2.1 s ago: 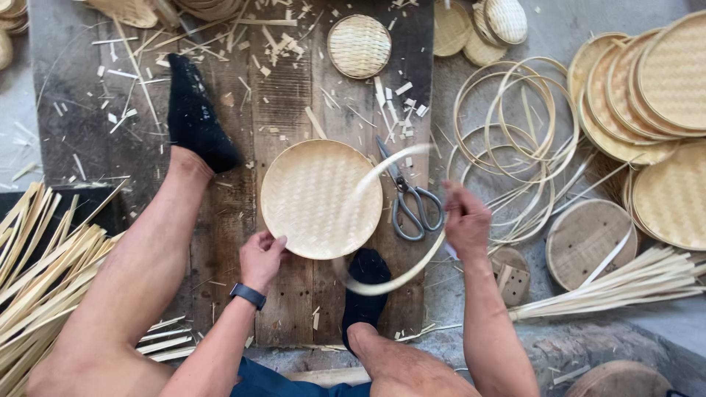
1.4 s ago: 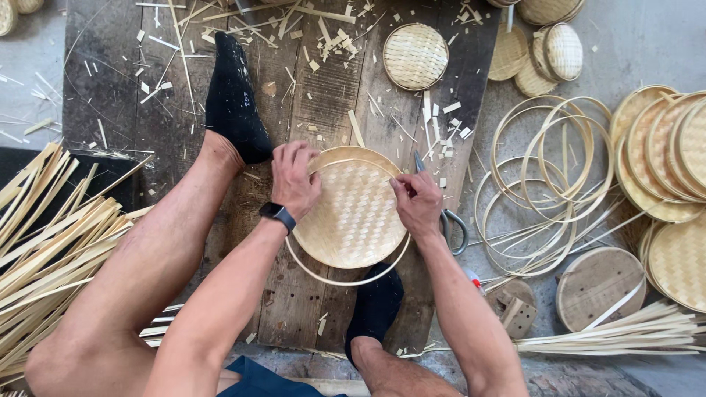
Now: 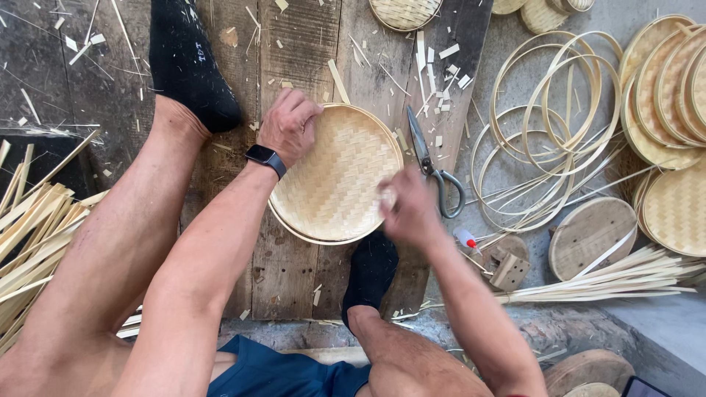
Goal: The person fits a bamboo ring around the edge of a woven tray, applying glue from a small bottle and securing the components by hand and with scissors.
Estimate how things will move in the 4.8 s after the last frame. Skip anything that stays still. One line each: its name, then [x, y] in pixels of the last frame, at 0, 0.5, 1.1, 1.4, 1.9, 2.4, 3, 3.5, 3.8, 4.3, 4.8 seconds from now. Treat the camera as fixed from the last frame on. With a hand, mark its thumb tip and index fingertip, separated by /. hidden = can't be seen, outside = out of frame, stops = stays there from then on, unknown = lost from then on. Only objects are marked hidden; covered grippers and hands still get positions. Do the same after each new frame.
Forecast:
thin bamboo ring: [334, 175] [337, 172] [342, 216] [357, 269] [374, 270] [385, 277] [364, 263] [342, 197] [334, 177] stops
left hand: [312, 113]/[316, 112] [310, 115]/[314, 113] [332, 171]/[334, 152] [350, 262]/[349, 249] [365, 266]/[361, 256] [367, 273]/[368, 264] [360, 251]/[361, 241] [315, 137]/[311, 132] [303, 117]/[304, 108] [323, 110]/[325, 111] [324, 109]/[326, 108]
right hand: [383, 202]/[382, 189] [350, 240]/[353, 233] [392, 199]/[397, 179] [382, 261]/[370, 247] [393, 267]/[383, 249] [396, 281]/[379, 265] [383, 252]/[376, 240] [395, 145]/[401, 145] [378, 131]/[383, 130] [373, 118]/[372, 101] [349, 118]/[360, 93]

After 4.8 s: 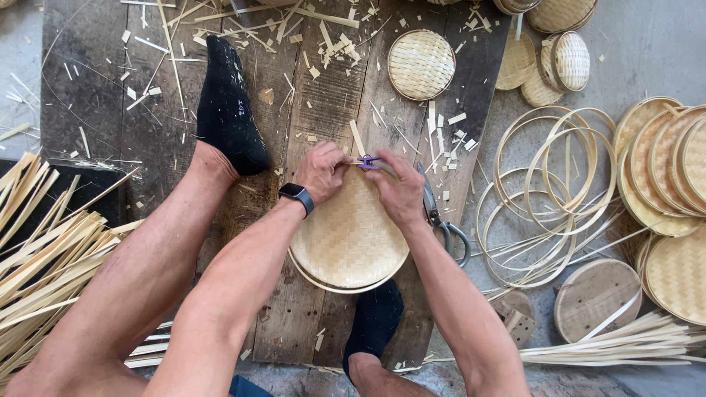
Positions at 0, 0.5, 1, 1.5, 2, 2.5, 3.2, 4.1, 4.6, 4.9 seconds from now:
round woven bamboo tray: [350, 226] [351, 207] [346, 206] [346, 202] [344, 203] [342, 202] [336, 203] [340, 209] stops
thin bamboo ring: [350, 228] [353, 209] [347, 207] [347, 203] [344, 204] [342, 203] [335, 204] [338, 208] stops
small purple clip: [367, 162] [360, 145] [360, 145] [348, 142] [311, 150] [309, 150] [279, 173] stops
left hand: [345, 164]/[347, 163] [318, 277]/[311, 260] [320, 263]/[307, 256] [321, 266]/[309, 253] [316, 266]/[304, 258] [314, 263]/[304, 256] [315, 267]/[302, 258] stops
right hand: [370, 175]/[381, 153] [368, 273]/[372, 267] [370, 270]/[364, 267] [363, 268]/[355, 265] [353, 273]/[355, 267] [346, 268]/[356, 256] [389, 201]/[402, 189] [340, 145]/[363, 155] [305, 160]/[332, 148] [324, 164]/[349, 156]

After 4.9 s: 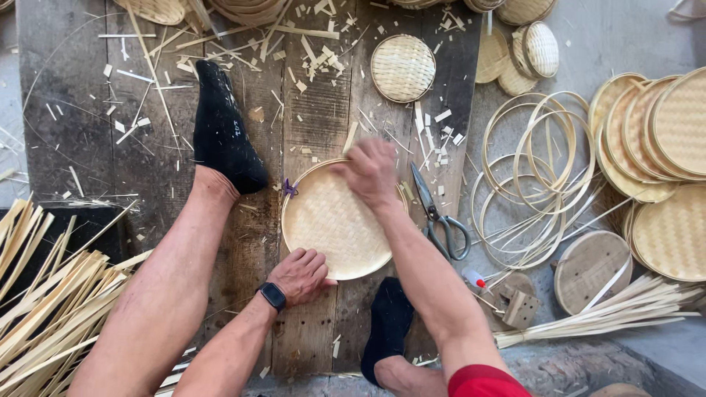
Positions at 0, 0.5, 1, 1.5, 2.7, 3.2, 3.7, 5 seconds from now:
round woven bamboo tray: [343, 219] [346, 214] [339, 214] [341, 210] [346, 207] [345, 206] stops
thin bamboo ring: [343, 219] [346, 214] [339, 214] [341, 210] [346, 207] [345, 206] stops
left hand: [331, 281]/[317, 273] [333, 278]/[319, 271] [335, 275]/[321, 270] [341, 272]/[325, 266] [349, 275]/[338, 271] [346, 273]/[333, 267] [331, 269]/[329, 264] [331, 267]/[329, 264]
right hand: [326, 175]/[350, 165] [321, 176]/[336, 157] [367, 161]/[376, 164] [396, 195]/[409, 194] [369, 270]/[367, 267] [362, 274]/[365, 266] [359, 280]/[351, 274] [350, 270]/[360, 257]

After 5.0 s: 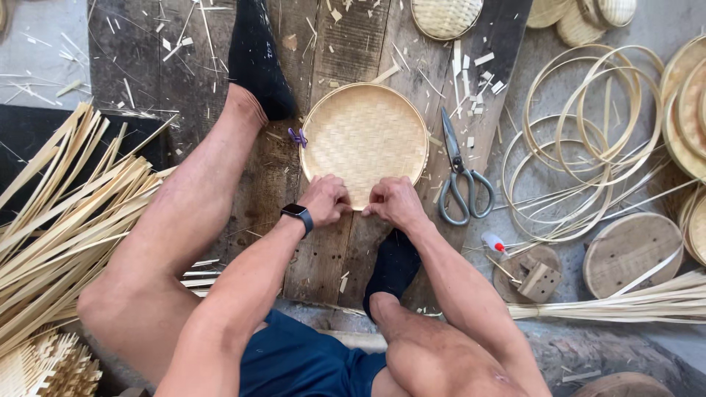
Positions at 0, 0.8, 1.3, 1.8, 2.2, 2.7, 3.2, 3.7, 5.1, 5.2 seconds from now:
round woven bamboo tray: [364, 147] [360, 146] [364, 145] [362, 146] [363, 144] [369, 149] [398, 223] [363, 171] [353, 153] [356, 148]
thin bamboo ring: [364, 147] [360, 146] [364, 145] [362, 146] [363, 144] [369, 149] [398, 223] [363, 171] [353, 153] [356, 148]
small purple clip: [297, 137] [294, 163] [296, 161] [296, 161] [296, 161] [302, 161] [299, 204] [296, 163] [330, 93] [347, 80]
left hand: [346, 209]/[344, 206] [342, 206]/[345, 206] [343, 203]/[347, 194] [339, 200]/[328, 211] [354, 204]/[343, 216] [355, 211]/[341, 215] [372, 240]/[369, 225] [343, 226]/[346, 225] [359, 213]/[366, 214] [359, 215]/[361, 213]
right hand: [362, 212]/[374, 202] [361, 209]/[357, 207] [358, 213]/[371, 203] [354, 212]/[369, 206] [370, 211]/[380, 201] [380, 222]/[386, 210] [385, 250]/[415, 238] [399, 244]/[411, 229] [398, 195]/[409, 200] [396, 201]/[409, 206]

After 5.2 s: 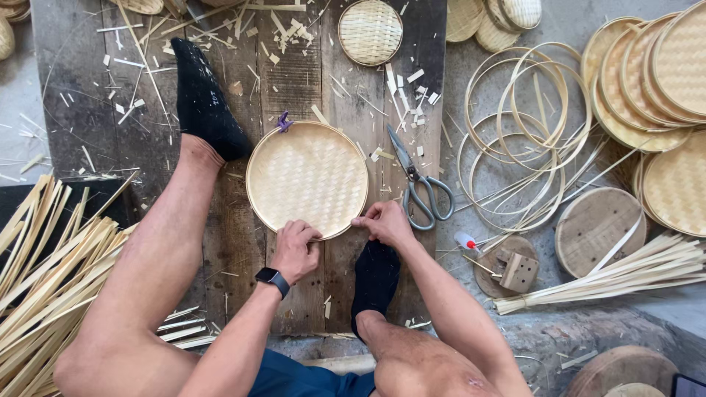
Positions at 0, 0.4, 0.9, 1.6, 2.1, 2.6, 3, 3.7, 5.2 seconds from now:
round woven bamboo tray: [307, 181] [306, 187] [314, 184] [310, 184] [310, 185] [299, 182] [303, 183] [309, 185] [340, 194]
thin bamboo ring: [307, 181] [306, 187] [314, 184] [310, 184] [310, 185] [299, 182] [303, 183] [309, 185] [340, 194]
small purple clip: [284, 121] [281, 130] [325, 123] [369, 163] [373, 195] [357, 209] [360, 211] [390, 196] [408, 168]
left hand: [322, 243]/[323, 241] [326, 243]/[321, 242] [334, 242]/[331, 241] [335, 237]/[328, 236] [328, 246]/[331, 235] [337, 233]/[333, 232] [340, 230]/[332, 228] [278, 232]/[270, 230] [326, 244]/[309, 218]
right hand: [354, 223]/[368, 226] [352, 225]/[365, 229] [353, 224]/[365, 229] [356, 203]/[365, 214] [377, 205]/[377, 193] [356, 194]/[368, 204] [360, 196]/[373, 192] [388, 200]/[390, 182] [444, 241]/[459, 231]

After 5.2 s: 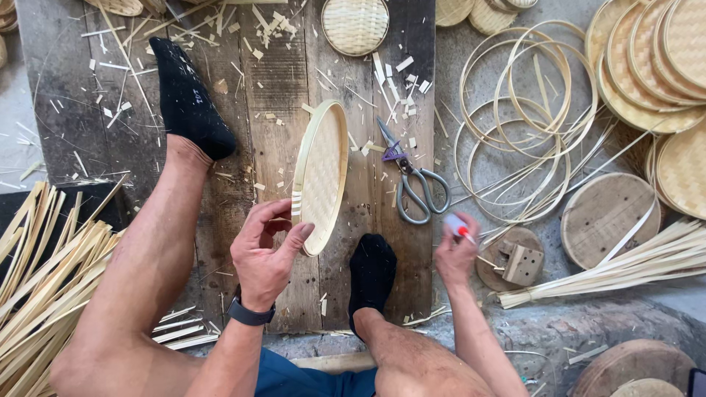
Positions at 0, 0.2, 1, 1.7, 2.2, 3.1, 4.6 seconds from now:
round woven bamboo tray: [321, 176] [323, 176] [320, 174] [330, 199] [333, 209] outside hidden
thin bamboo ring: [321, 176] [323, 176] [320, 174] [330, 199] [333, 209] outside hidden
small glue bottle with red cap: [458, 227] [386, 208] [400, 193] [465, 222] [471, 210] [495, 246] hidden
left hand: [308, 228]/[290, 202] [319, 231]/[300, 200] [311, 226]/[293, 198] [271, 231]/[267, 216] [277, 235]/[277, 222] [185, 205]/[172, 190] outside
right hand: [446, 226]/[461, 215] [384, 214]/[392, 196] [397, 201]/[403, 185] [456, 224]/[473, 214] [458, 208]/[477, 197] outside unknown

